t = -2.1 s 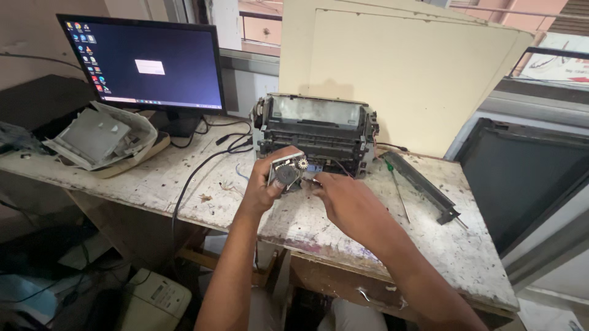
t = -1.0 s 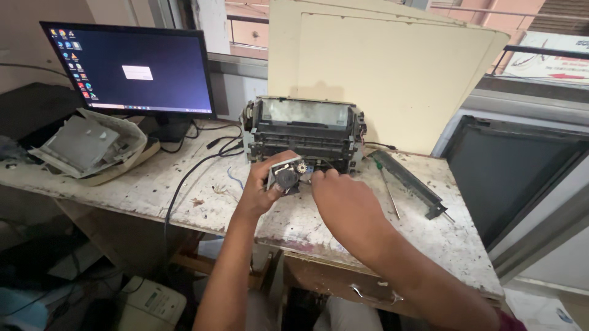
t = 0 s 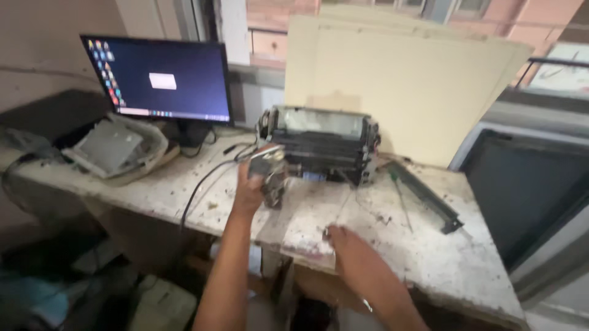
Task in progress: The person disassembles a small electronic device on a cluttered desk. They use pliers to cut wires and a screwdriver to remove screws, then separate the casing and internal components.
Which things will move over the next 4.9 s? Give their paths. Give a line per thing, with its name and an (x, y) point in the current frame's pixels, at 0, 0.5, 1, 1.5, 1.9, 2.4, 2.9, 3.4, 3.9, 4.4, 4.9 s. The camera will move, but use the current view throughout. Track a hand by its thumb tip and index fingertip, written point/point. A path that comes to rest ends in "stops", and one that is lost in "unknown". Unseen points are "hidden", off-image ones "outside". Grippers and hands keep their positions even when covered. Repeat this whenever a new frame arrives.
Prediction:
black printer fuser assembly with red roller: (270, 173) (283, 172) (307, 209) stops
teal-handled pliers: (327, 234) (325, 195) (374, 185) (378, 185) (373, 193) (372, 193) (372, 188) (377, 187) (377, 187) (374, 187) (371, 191)
small metal bracket with black lever: hidden hidden hidden hidden hidden hidden (359, 209) (357, 205) (349, 207) (227, 188) (188, 171)
left hand: (260, 172)/(275, 153) (286, 190)/(290, 152) (347, 244)/(356, 205) (354, 247)/(359, 203) (360, 246)/(362, 201) (354, 222)/(359, 203) (351, 204)/(356, 191) (348, 202)/(351, 184) (359, 206)/(356, 198) (235, 181)/(233, 175) (181, 168)/(180, 155)
right hand: (334, 249)/(328, 233) (334, 213)/(329, 199) (371, 188)/(367, 178) (373, 183)/(376, 180) (361, 196)/(367, 190) (361, 210)/(366, 194) (363, 203)/(371, 187) (364, 198)/(376, 185) (362, 197)/(378, 187) (360, 194)/(370, 188) (357, 196)/(366, 190)

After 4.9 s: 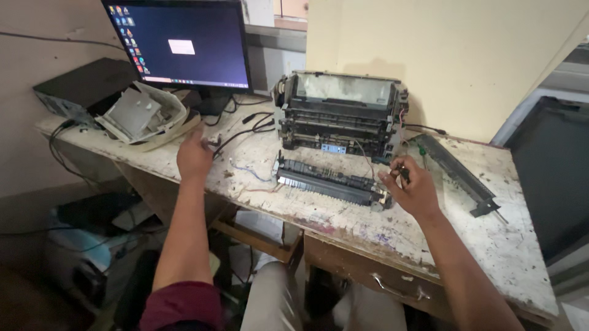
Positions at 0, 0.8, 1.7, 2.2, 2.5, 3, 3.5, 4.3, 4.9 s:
black printer fuser assembly with red roller: (329, 183) (329, 183) (353, 209) (369, 227) (370, 221) (356, 190) (354, 192) (359, 189) (360, 190)
teal-handled pliers: (399, 169) (401, 170) (408, 169) (372, 186) (371, 181) (444, 144) (569, 200) (375, 249) (384, 241)
left hand: (205, 140)/(204, 128) (209, 144)/(195, 131) (314, 251)/(312, 223) (354, 296)/(382, 279) (379, 268)/(408, 274) (384, 218)/(400, 210) (382, 216)/(398, 208) (380, 220)/(401, 203) (382, 220)/(402, 204)
right hand: (382, 175)/(393, 169) (380, 178)/(394, 169) (382, 180)/(403, 163) (365, 188)/(363, 179) (367, 190)/(359, 175) (443, 149)/(447, 136) (578, 191)/outside (367, 246)/(368, 246) (372, 240)/(370, 237)

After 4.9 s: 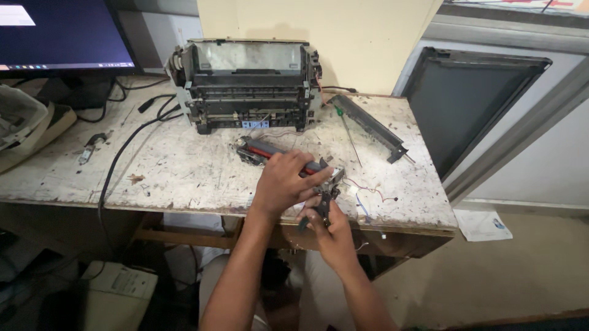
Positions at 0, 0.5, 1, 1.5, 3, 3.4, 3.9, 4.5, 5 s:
teal-handled pliers: (321, 208) (322, 208) (324, 208) (312, 225) (329, 205) (327, 207) (329, 204) stops
left hand: (315, 188)/(332, 169) (315, 187)/(334, 168) (320, 188)/(336, 167) (320, 173)/(327, 156) (328, 197)/(349, 169) stops
right hand: (310, 210)/(307, 207) (311, 210)/(309, 207) (313, 208)/(312, 206) (303, 224)/(300, 223) (323, 206)/(318, 202) (323, 204)/(320, 202) (326, 202)/(321, 201) stops

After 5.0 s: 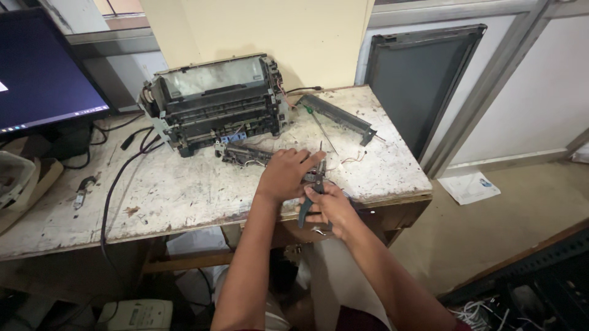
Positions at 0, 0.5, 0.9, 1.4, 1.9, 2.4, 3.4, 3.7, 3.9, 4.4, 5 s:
right hand: (308, 187)/(306, 191) (304, 199)/(302, 197) (309, 191)/(305, 191) (311, 189)/(306, 190) (311, 188)/(306, 191) (308, 194)/(305, 192) (311, 180)/(304, 183) (311, 179)/(304, 182) (309, 177)/(304, 182) (309, 185)/(308, 185) (307, 180)/(304, 181)

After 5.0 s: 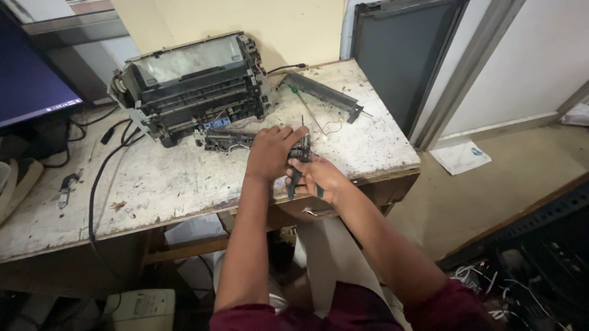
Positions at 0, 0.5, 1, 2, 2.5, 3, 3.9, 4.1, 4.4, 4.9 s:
teal-handled pliers: (300, 170) (300, 174) (300, 172) (302, 173) (313, 163) (315, 151) (305, 171) (307, 158) (302, 171) (303, 172)
right hand: (293, 161)/(291, 162) (288, 164)/(288, 166) (291, 162)/(291, 162) (291, 161)/(292, 164) (318, 146)/(296, 160) (326, 143)/(321, 146) (299, 178)/(299, 174) (297, 166)/(295, 164) (303, 162)/(291, 165) (303, 161)/(295, 167)

